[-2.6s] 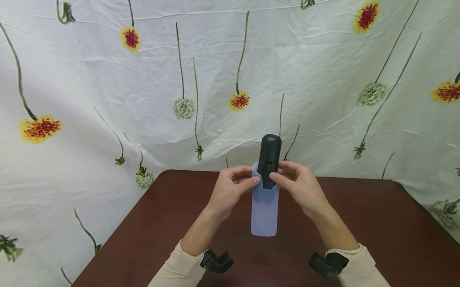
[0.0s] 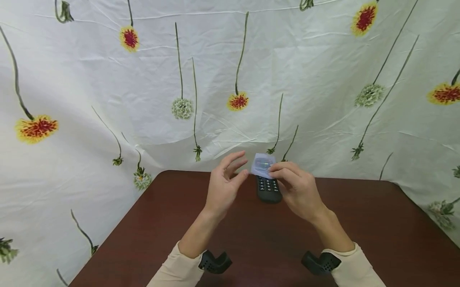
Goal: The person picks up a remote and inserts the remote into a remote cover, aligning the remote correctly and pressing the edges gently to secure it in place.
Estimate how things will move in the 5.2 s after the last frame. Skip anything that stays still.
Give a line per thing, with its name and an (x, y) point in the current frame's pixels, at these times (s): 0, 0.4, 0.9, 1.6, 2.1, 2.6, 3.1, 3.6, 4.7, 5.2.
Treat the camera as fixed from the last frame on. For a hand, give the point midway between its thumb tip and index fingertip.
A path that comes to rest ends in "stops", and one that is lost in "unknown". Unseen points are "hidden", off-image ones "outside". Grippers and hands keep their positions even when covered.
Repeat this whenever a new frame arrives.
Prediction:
black remote control: (267, 180) (263, 182) (263, 184) (263, 181) (261, 178) (262, 178) (262, 178) (262, 175) (258, 175) (256, 173)
translucent remote cover: (263, 165) (262, 165) (261, 163) (261, 158) (259, 152) (262, 152) (264, 153) (264, 150) (262, 148) (259, 147)
left hand: (239, 162) (245, 172) (247, 176) (246, 174) (246, 172) (246, 172) (247, 172) (246, 169) (241, 167) (239, 164)
right hand: (262, 178) (262, 179) (261, 181) (260, 176) (261, 173) (261, 174) (257, 173) (261, 170) (251, 178) (245, 196)

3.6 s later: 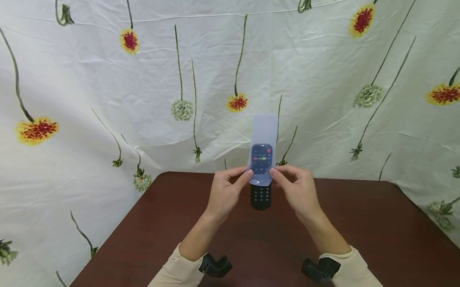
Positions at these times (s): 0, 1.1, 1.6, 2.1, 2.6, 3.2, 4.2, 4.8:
black remote control: (262, 176) (257, 175) (255, 174) (255, 171) (256, 170) (259, 169) (255, 167) (263, 173)
translucent remote cover: (263, 151) (261, 149) (258, 148) (256, 144) (256, 144) (258, 145) (253, 144) (264, 151)
left hand: (245, 170) (241, 167) (238, 165) (238, 164) (240, 164) (244, 167) (240, 166) (248, 171)
right hand: (260, 171) (250, 179) (244, 196) (242, 199) (244, 198) (246, 197) (247, 186) (258, 170)

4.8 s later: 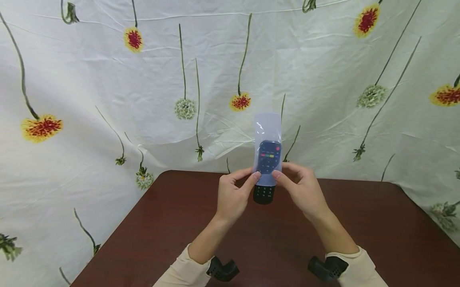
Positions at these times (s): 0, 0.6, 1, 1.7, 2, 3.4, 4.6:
black remote control: (267, 172) (274, 171) (279, 166) (280, 164) (278, 163) (272, 156) (257, 164)
translucent remote cover: (268, 150) (275, 148) (280, 143) (282, 141) (280, 142) (275, 136) (256, 145)
left hand: (252, 170) (260, 176) (268, 189) (267, 186) (266, 186) (259, 179) (239, 164)
right hand: (262, 169) (269, 166) (275, 162) (281, 163) (277, 166) (262, 177) (250, 183)

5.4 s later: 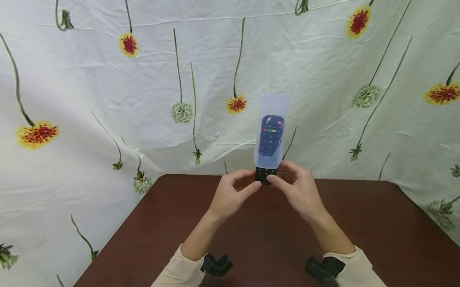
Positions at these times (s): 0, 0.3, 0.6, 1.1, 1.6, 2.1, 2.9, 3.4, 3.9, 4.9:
black remote control: (269, 150) (264, 153) (263, 154) (266, 156) (271, 159) (271, 160) (267, 154) (257, 166) (254, 171) (252, 170)
translucent remote cover: (271, 132) (264, 134) (263, 136) (266, 138) (271, 141) (273, 145) (270, 138) (257, 150) (255, 157) (252, 158)
left hand: (252, 179) (249, 178) (248, 179) (252, 182) (255, 184) (256, 186) (250, 179) (233, 162) (237, 166) (237, 167)
right hand: (259, 170) (256, 172) (254, 174) (268, 164) (269, 167) (269, 173) (258, 175) (250, 183) (245, 187) (251, 174)

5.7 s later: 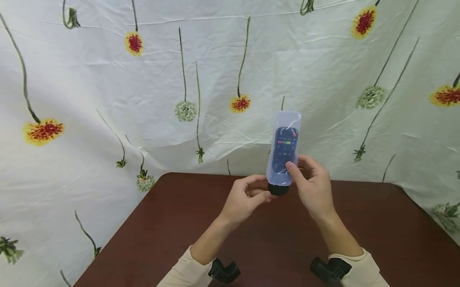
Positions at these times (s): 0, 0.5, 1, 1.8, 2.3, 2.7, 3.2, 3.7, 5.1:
black remote control: (282, 161) (277, 162) (279, 162) (258, 177) (247, 168) (248, 167) (250, 166) (251, 165) (277, 157)
translucent remote cover: (284, 148) (277, 150) (279, 152) (257, 167) (244, 159) (245, 158) (249, 159) (250, 160) (277, 152)
left hand: (262, 185) (264, 186) (263, 185) (244, 169) (232, 161) (232, 160) (239, 164) (240, 165) (261, 186)
right hand: (277, 161) (271, 162) (271, 164) (252, 177) (243, 194) (245, 194) (243, 193) (245, 189) (268, 166)

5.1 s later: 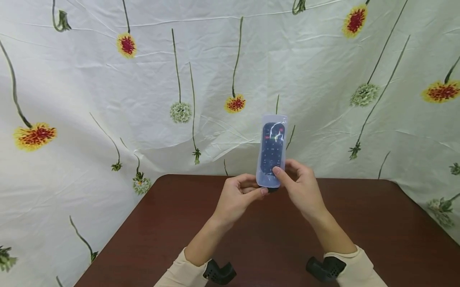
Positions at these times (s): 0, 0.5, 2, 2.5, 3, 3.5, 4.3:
black remote control: (272, 157) (269, 157) (248, 174) (242, 171) (243, 165) (247, 165) (256, 170)
translucent remote cover: (272, 151) (269, 152) (248, 170) (241, 167) (244, 163) (248, 165) (256, 170)
left hand: (257, 186) (255, 186) (237, 168) (230, 164) (233, 165) (236, 169) (244, 173)
right hand: (263, 166) (259, 166) (240, 183) (237, 197) (236, 194) (234, 192) (248, 177)

